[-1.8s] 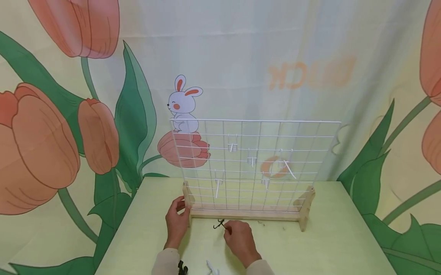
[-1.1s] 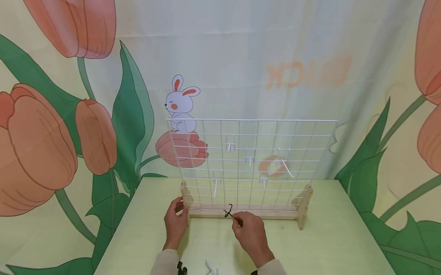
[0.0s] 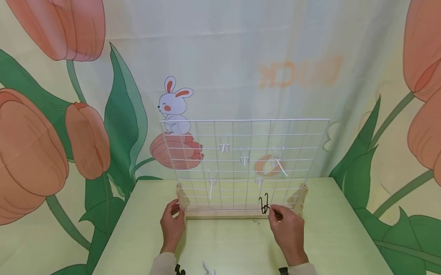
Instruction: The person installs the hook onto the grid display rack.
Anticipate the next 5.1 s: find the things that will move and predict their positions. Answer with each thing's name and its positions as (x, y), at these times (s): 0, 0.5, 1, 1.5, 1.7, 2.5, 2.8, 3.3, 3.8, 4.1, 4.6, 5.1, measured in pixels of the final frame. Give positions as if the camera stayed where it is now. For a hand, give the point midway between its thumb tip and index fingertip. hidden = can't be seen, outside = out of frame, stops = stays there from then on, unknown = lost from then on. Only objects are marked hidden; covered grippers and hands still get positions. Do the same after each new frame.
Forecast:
black metal hook: (266, 205) (281, 197) (298, 188) stops
right hand: (267, 202) (281, 194) (296, 187) (297, 186) (296, 188) (296, 195) (294, 201) (279, 208) (260, 216) (245, 223) (222, 240) (212, 255)

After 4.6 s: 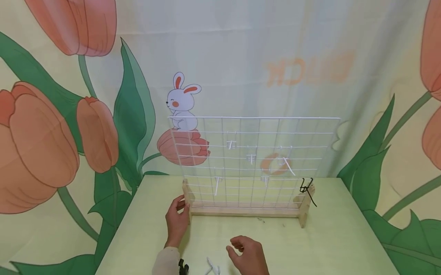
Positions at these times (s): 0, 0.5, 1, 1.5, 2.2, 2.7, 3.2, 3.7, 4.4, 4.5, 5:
right hand: (227, 237) (216, 252) (215, 257) (217, 253) (218, 245) (218, 251) (219, 257) (218, 258) (219, 257) (218, 256) (218, 249)

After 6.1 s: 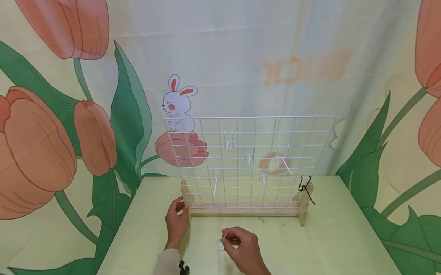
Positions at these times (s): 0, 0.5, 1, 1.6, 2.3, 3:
white metal hook: (220, 241) (220, 221) (217, 207) (206, 183) (196, 159) (194, 146)
right hand: (221, 228) (222, 211) (220, 199) (209, 178) (199, 160) (193, 148)

